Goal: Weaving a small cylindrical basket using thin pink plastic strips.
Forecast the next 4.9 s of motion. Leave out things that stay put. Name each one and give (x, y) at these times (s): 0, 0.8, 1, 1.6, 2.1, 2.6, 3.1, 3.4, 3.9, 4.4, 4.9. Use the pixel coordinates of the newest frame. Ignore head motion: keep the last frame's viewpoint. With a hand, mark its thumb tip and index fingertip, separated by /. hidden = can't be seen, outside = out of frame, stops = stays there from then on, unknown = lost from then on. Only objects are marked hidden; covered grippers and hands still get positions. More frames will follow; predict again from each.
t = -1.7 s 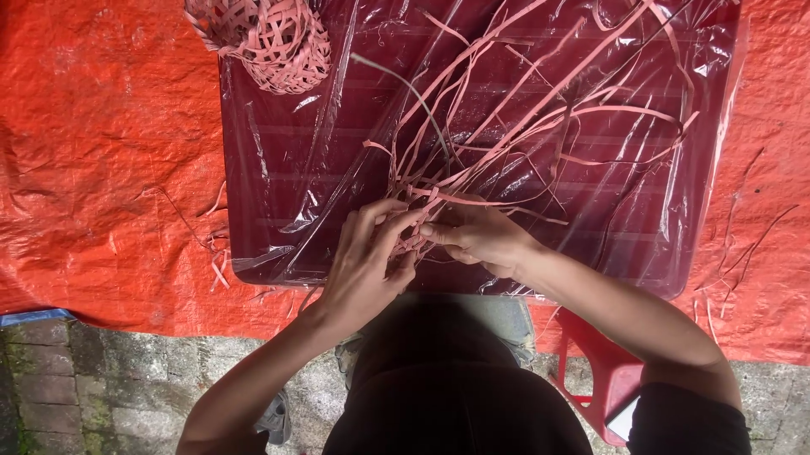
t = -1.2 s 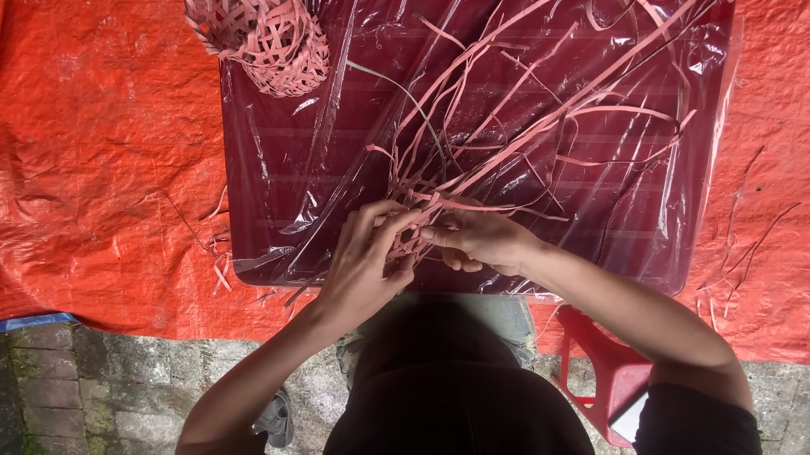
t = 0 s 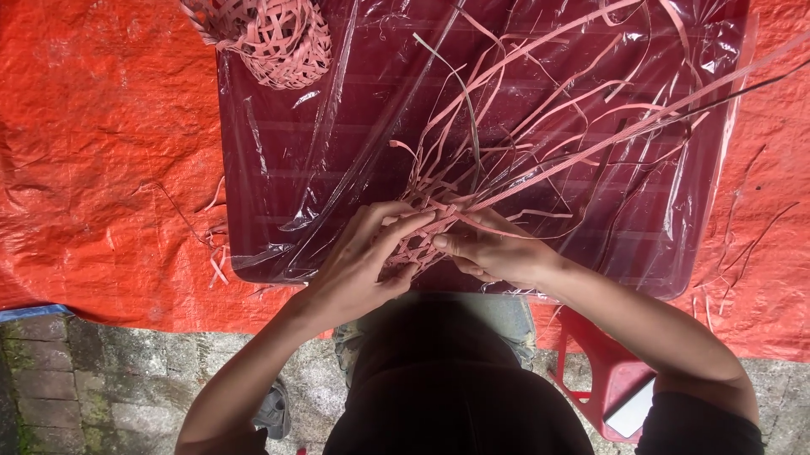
left hand: (411, 268)/(434, 215) (405, 263)/(432, 223) (407, 259)/(434, 221) (410, 252)/(439, 206) (408, 250)/(434, 207) (407, 254)/(432, 203) (409, 255)/(433, 199) stops
right hand: (442, 247)/(440, 226) (421, 237)/(421, 225) (430, 242)/(432, 235) (431, 215)/(427, 213) (430, 229)/(429, 232) (434, 232)/(428, 218) (435, 221)/(442, 239) (425, 255)/(430, 226) (429, 243)/(431, 240) (439, 226)/(433, 210) (439, 226)/(438, 207)

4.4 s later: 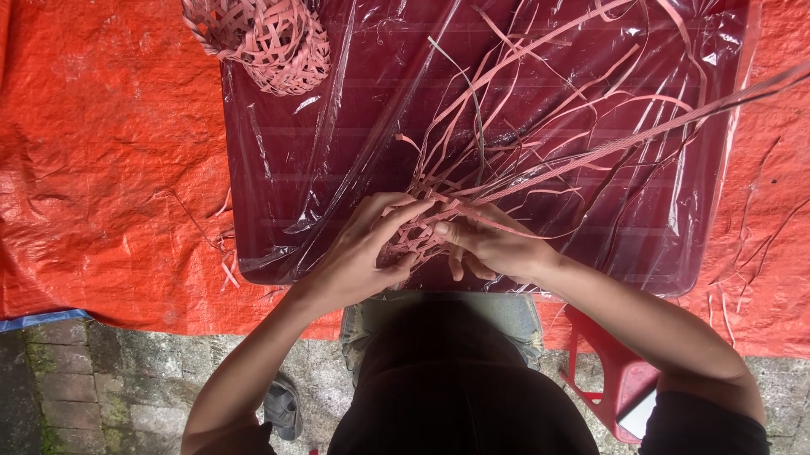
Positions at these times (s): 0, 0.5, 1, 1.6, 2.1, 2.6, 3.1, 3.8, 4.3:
unfinished pink woven basket with long loose strips: (416, 230) (417, 231) (419, 232) (420, 234) (422, 230) (430, 226) (439, 221) (435, 217) (432, 219)
left hand: (408, 258)/(432, 200) (408, 259)/(432, 201) (409, 261)/(435, 203) (409, 259)/(438, 202) (410, 254)/(433, 198) (433, 245)/(427, 185) (446, 232)/(427, 185) stops
right hand: (437, 224)/(432, 209) (437, 224)/(437, 206) (442, 225)/(432, 205) (440, 224)/(424, 216) (430, 214)/(442, 244) (475, 228)/(479, 173) (462, 238)/(475, 234) (453, 234)/(465, 237) (451, 210)/(462, 205)

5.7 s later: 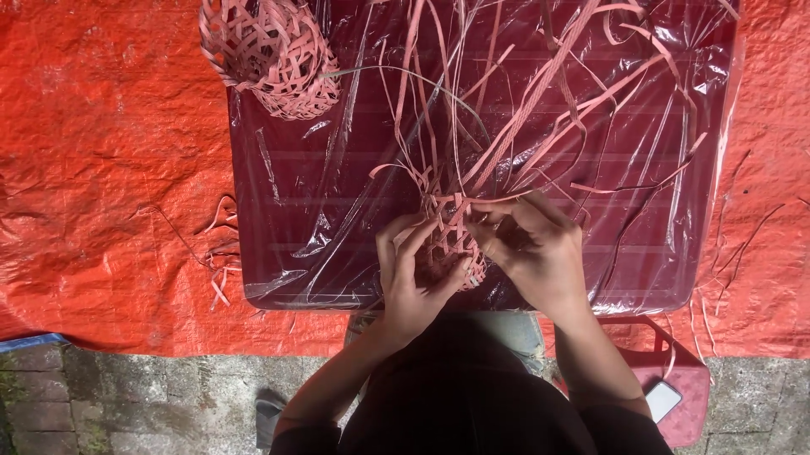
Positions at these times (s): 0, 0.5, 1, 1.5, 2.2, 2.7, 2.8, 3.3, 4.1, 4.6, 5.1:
unfinished pink woven basket with long loose strips: (451, 243) (450, 236) (446, 231) (447, 234) (453, 233) (472, 240) (469, 239) (449, 237) (442, 237) (440, 242) (439, 246)
left hand: (467, 257)/(435, 219) (468, 252)/(443, 216) (461, 250)/(449, 215) (446, 228)/(456, 187) (455, 222)/(445, 164) (372, 255)/(373, 235) (392, 260)/(395, 242) (448, 226)/(449, 188) (436, 221)/(452, 195) (438, 212)/(442, 206) (443, 222)/(453, 217)
right hand: (473, 228)/(479, 210) (469, 221)/(478, 210) (473, 213)/(479, 202) (467, 217)/(473, 209) (473, 212)/(480, 204) (522, 224)/(527, 213) (517, 223)/(523, 211) (463, 216)/(468, 207) (449, 216)/(456, 209) (449, 215)/(453, 209) (456, 219)/(457, 206)

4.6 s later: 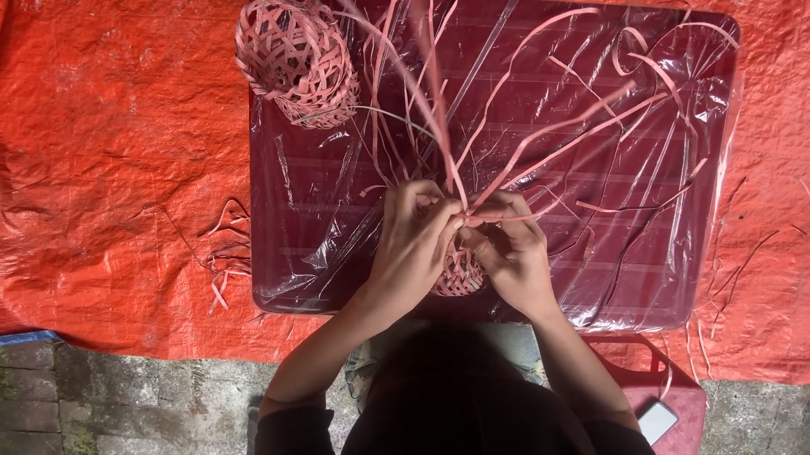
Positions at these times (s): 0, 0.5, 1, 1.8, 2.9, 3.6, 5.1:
unfinished pink woven basket with long loose strips: (454, 250) (452, 254) (444, 255) (449, 246) (442, 251) (445, 257) (439, 265)
left hand: (453, 222)/(457, 216) (457, 231)/(467, 227) (464, 219)/(463, 211) (436, 211)/(433, 201) (428, 216)/(429, 204) (438, 224)/(436, 219) (443, 234)/(427, 198)
right hand: (464, 225)/(469, 219) (470, 229)/(472, 216) (455, 238)/(460, 224) (458, 300)/(474, 214) (451, 306)/(454, 215) (452, 246)/(456, 224) (443, 245)/(449, 239)

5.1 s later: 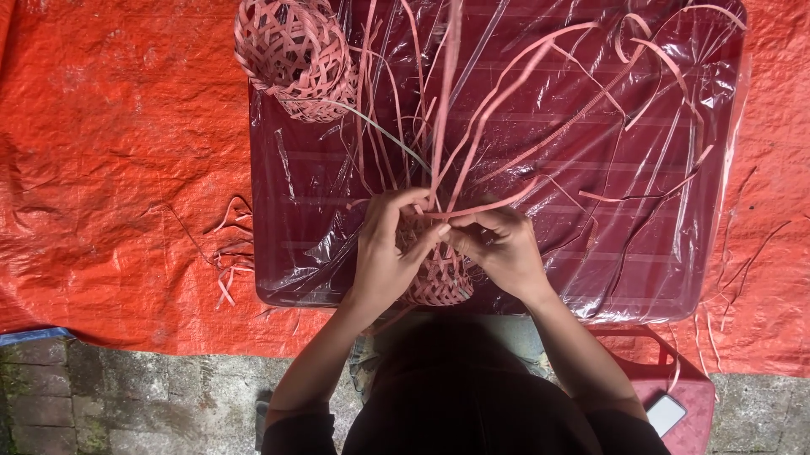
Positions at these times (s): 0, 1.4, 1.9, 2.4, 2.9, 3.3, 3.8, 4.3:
left hand: (442, 226)/(425, 190) (435, 216)/(427, 202) (455, 229)/(453, 221) (454, 230)/(451, 225) (439, 229)/(453, 225) (443, 226)/(450, 221) (440, 223)/(443, 219) (434, 215)/(432, 209)
right hand: (441, 237)/(447, 231) (458, 230)/(462, 240) (457, 226)/(465, 195) (491, 194)/(486, 193) (480, 195)/(476, 174) (456, 213)/(454, 196) (469, 210)/(471, 217) (475, 223)/(473, 219)

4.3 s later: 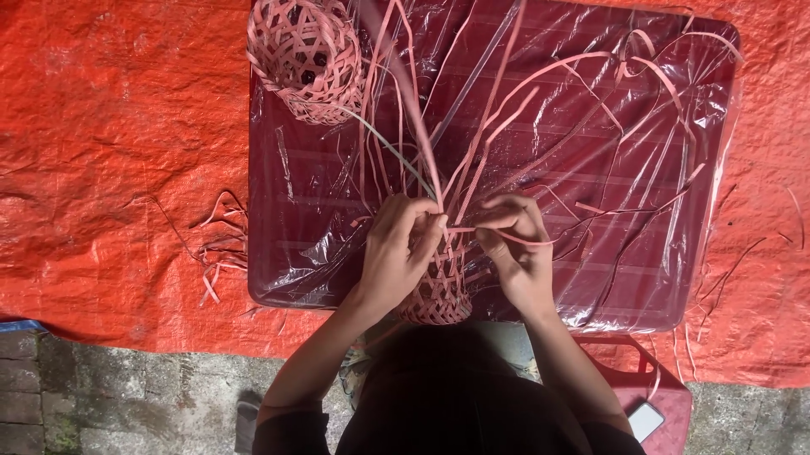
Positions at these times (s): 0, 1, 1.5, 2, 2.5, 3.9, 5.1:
unfinished pink woven basket with long loose strips: (437, 273) (442, 271) (442, 269) (470, 267) (468, 254) (465, 267) (464, 274)
left hand: (439, 220)/(438, 214) (443, 303)/(452, 240) (426, 299)/(461, 236) (456, 267)/(483, 240) (466, 304)/(419, 227) (465, 226)/(460, 212) (465, 228)/(476, 224)
right hand: (479, 229)/(477, 226) (500, 228)/(496, 223) (491, 227)/(492, 228) (516, 261)/(537, 240) (497, 219)/(526, 175) (468, 246)/(477, 226) (473, 238)/(504, 203)

